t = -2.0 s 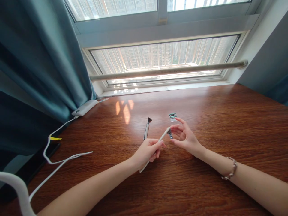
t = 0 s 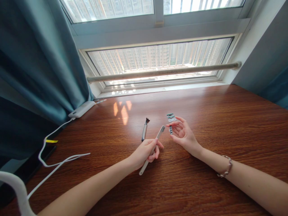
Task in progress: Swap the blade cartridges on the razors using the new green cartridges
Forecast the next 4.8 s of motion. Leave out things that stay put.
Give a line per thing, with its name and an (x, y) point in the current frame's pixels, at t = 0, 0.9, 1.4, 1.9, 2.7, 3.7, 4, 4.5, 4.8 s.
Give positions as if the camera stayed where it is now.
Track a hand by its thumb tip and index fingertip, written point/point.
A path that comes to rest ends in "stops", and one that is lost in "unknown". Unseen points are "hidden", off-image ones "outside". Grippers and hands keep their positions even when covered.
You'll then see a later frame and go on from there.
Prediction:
white toothbrush: (152, 151) (153, 148) (152, 150) (160, 143) (159, 141) stops
green and black razor cartridge: (171, 130) (170, 133) (173, 127) (182, 116) (179, 119) (179, 119) (176, 121) (169, 131) (169, 131)
green and black razor cartridge: (171, 117) (171, 117) (171, 117) (171, 117) (171, 117) (171, 118) (168, 122) (165, 132) (165, 132)
clear plastic cartridge case: (171, 118) (171, 118) (171, 118) (171, 118) (171, 118) (171, 118) (168, 122) (165, 132) (165, 132)
left hand: (158, 138)/(162, 147) (161, 141)/(163, 147) (157, 136)/(159, 143) (163, 129)/(159, 137) (161, 128)/(156, 132) (178, 125)/(172, 115) (174, 133)/(166, 117) (166, 141)/(159, 130) (166, 141)/(159, 130)
right hand: (171, 136)/(176, 118) (170, 139)/(175, 120) (172, 131)/(175, 119) (179, 119)/(181, 112) (177, 124)/(179, 114) (179, 121)/(181, 114) (175, 126)/(175, 117) (172, 137)/(167, 125) (173, 138)/(167, 123)

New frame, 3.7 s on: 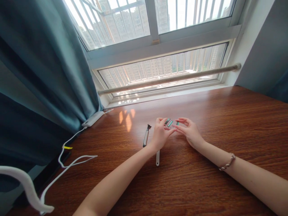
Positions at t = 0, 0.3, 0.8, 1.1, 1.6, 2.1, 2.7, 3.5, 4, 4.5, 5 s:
green and black razor cartridge: (178, 124) (174, 126) (167, 135) (168, 136) (167, 136) (166, 136) (165, 134) (167, 137) (171, 141) (169, 140) (169, 139)
green and black razor cartridge: (170, 124) (167, 128) (163, 137) (163, 137) (164, 138) (162, 136) (162, 135) (164, 139) (167, 142) (166, 141) (166, 140)
clear plastic cartridge case: (170, 124) (167, 128) (163, 137) (164, 137) (163, 138) (162, 136) (162, 135) (164, 139) (167, 142) (166, 141) (165, 140)
left hand: (176, 129)/(170, 120) (172, 137)/(165, 123) (164, 146)/(158, 135) (164, 146)/(158, 135) (164, 146)/(159, 136) (163, 144)/(156, 135) (163, 144)/(155, 135) (165, 147)/(159, 138) (168, 151)/(163, 141) (167, 149)/(161, 140) (167, 150)/(160, 140)
right hand: (177, 126)/(179, 119) (173, 131)/(173, 122) (169, 141)/(165, 130) (171, 142)/(165, 129) (170, 142)/(164, 130) (169, 142)/(162, 130) (171, 138)/(166, 136) (170, 137)/(167, 134) (166, 148)/(163, 139) (166, 146)/(164, 137) (167, 146)/(165, 136)

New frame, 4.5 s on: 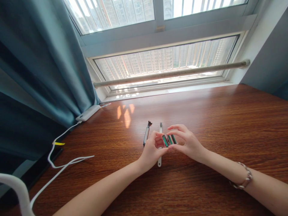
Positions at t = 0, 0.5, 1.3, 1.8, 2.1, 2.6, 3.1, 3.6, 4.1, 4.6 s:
green and black razor cartridge: (174, 139) (173, 139) (172, 138) (170, 136) (171, 136) (169, 135) (170, 135) (170, 137) (170, 138) (170, 140)
green and black razor cartridge: (170, 140) (169, 139) (169, 139) (167, 141) (169, 142) (170, 140) (173, 150) stops
right hand: (170, 146)/(168, 136) (170, 146)/(168, 135) (171, 146)/(171, 138) (172, 141)/(168, 139) (171, 142)/(171, 142) (174, 141)/(174, 142) (175, 137)/(173, 137) (173, 138)/(173, 138) (172, 143)/(172, 141) (171, 145)/(174, 143)

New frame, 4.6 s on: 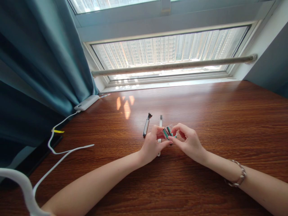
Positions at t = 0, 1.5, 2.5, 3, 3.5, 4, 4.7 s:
left hand: (172, 144)/(165, 133) (172, 143)/(164, 132) (170, 144)/(167, 133) (170, 140)/(167, 125) (168, 140)/(169, 124) (168, 142)/(170, 125) (171, 146)/(167, 129)
right hand: (171, 137)/(173, 135) (173, 137)/(167, 127) (173, 135)/(175, 136) (178, 135)/(171, 131) (178, 132)/(172, 130) (175, 132)/(172, 129) (174, 128)/(173, 127)

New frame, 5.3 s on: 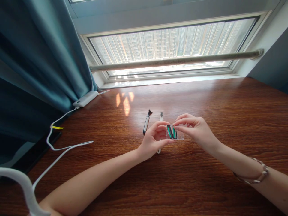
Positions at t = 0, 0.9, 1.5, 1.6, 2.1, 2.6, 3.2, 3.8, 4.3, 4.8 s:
green and black razor cartridge: (175, 132) (175, 130) (174, 130) (173, 131) (172, 133) (172, 132) (170, 130) (186, 109) (198, 107) (198, 107)
clear plastic cartridge case: (176, 133) (175, 131) (175, 130) (174, 131) (173, 134) (172, 133) (171, 130) (186, 109) (199, 107) (199, 108)
left hand: (173, 143)/(169, 125) (174, 143)/(169, 125) (173, 138)/(170, 124) (172, 135)/(169, 125) (171, 132)/(169, 126) (170, 131)/(168, 128) (164, 125)/(167, 126) (165, 125)/(166, 122) (160, 125)/(159, 128) (175, 147)/(174, 137)
right hand: (175, 127)/(174, 127) (177, 125)/(171, 123) (175, 128)/(171, 123) (175, 130)/(171, 125) (174, 132)/(170, 127) (173, 133)/(169, 125) (174, 131)/(169, 122) (188, 115)/(188, 104) (201, 111)/(201, 101) (185, 119)/(181, 115)

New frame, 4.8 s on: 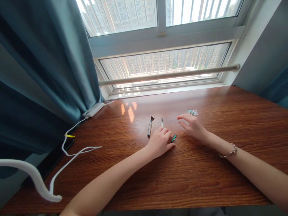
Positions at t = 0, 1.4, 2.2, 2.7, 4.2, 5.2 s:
white toothbrush: (162, 133) (181, 123) (176, 131) (177, 129) stops
green and black razor cartridge: (174, 139) (161, 123) stops
left hand: (174, 144)/(173, 137) (156, 120)/(164, 124) (160, 125)/(162, 121) (161, 126)/(163, 121) (163, 127)/(162, 120) (162, 126)/(164, 123)
right hand: (181, 121)/(178, 119) (184, 127)/(180, 123) (180, 134)/(174, 131) (181, 133)/(176, 131) stops

